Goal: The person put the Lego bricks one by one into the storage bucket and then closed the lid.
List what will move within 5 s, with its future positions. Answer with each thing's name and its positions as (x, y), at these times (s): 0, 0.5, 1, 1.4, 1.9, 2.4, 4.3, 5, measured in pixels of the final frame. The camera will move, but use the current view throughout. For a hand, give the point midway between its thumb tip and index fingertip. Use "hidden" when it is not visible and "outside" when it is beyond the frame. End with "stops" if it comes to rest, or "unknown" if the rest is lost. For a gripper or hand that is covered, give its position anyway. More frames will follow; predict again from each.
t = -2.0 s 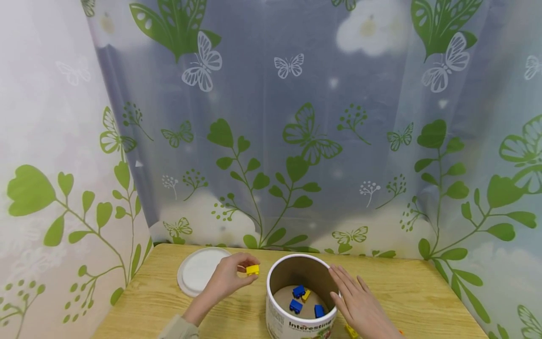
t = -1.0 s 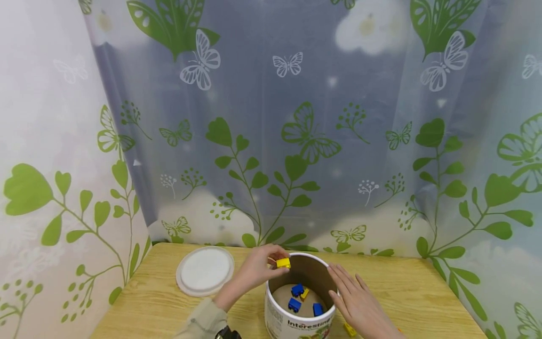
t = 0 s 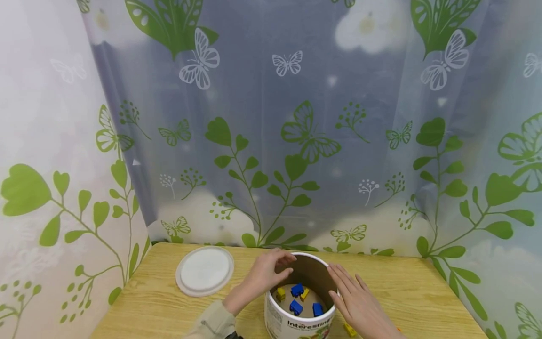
orange Lego brick: hidden hidden hidden hidden hidden hidden (396, 321) (372, 283)
left hand: (293, 260) (288, 254) (279, 254) (280, 268) stops

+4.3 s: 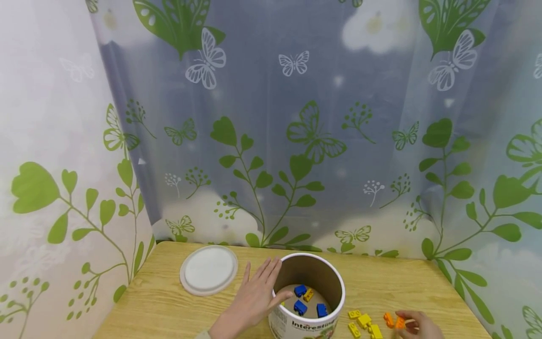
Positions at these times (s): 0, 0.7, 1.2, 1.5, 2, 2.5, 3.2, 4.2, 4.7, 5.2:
orange Lego brick: (401, 323) (377, 284) (350, 264) (332, 258) (305, 263) (290, 303) stops
right hand: (388, 314) (367, 279) (343, 259) (325, 254) (300, 258) (296, 257) (323, 249) (377, 285) (377, 303) (379, 307)

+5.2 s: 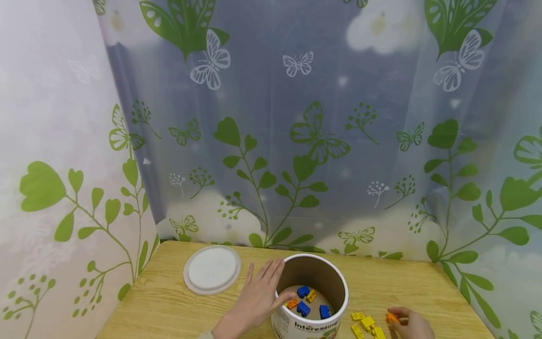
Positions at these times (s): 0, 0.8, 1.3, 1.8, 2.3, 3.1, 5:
orange Lego brick: (392, 318) (377, 282) (362, 271) (334, 265) (319, 274) (305, 301) (305, 301)
right hand: (383, 309) (369, 275) (353, 264) (327, 259) (312, 269) (333, 256) (370, 320)

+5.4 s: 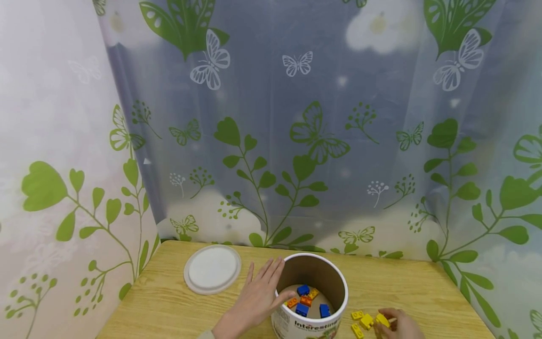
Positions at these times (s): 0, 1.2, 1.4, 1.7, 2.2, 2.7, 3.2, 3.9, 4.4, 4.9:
yellow Lego brick: (383, 321) (367, 276) (360, 270) (345, 266) (317, 270) (316, 298) stops
right hand: (372, 310) (358, 269) (351, 264) (337, 260) (313, 264) (309, 266) (321, 256) (349, 268) (355, 296) (357, 312)

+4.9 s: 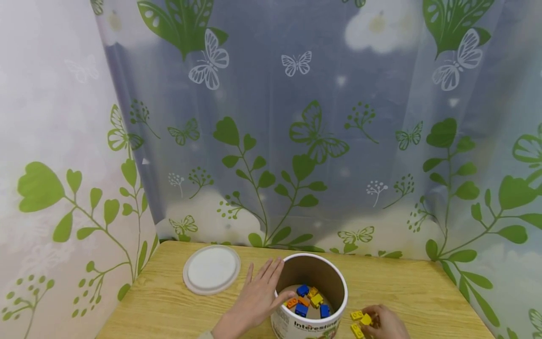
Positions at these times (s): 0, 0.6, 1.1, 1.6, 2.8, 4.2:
yellow Lego brick: (366, 319) (367, 306) (367, 291) (357, 276) (313, 277) (311, 289)
right hand: (357, 312) (359, 298) (358, 285) (348, 270) (309, 272) (345, 273)

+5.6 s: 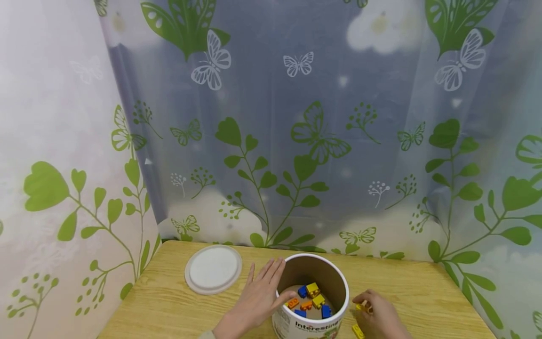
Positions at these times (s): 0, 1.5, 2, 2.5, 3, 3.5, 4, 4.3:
yellow Lego brick: (362, 307) (330, 267) (309, 273) (300, 300) stops
right hand: (351, 301) (323, 263) (305, 268) (303, 267) (322, 260) (347, 276) (349, 303) (348, 315)

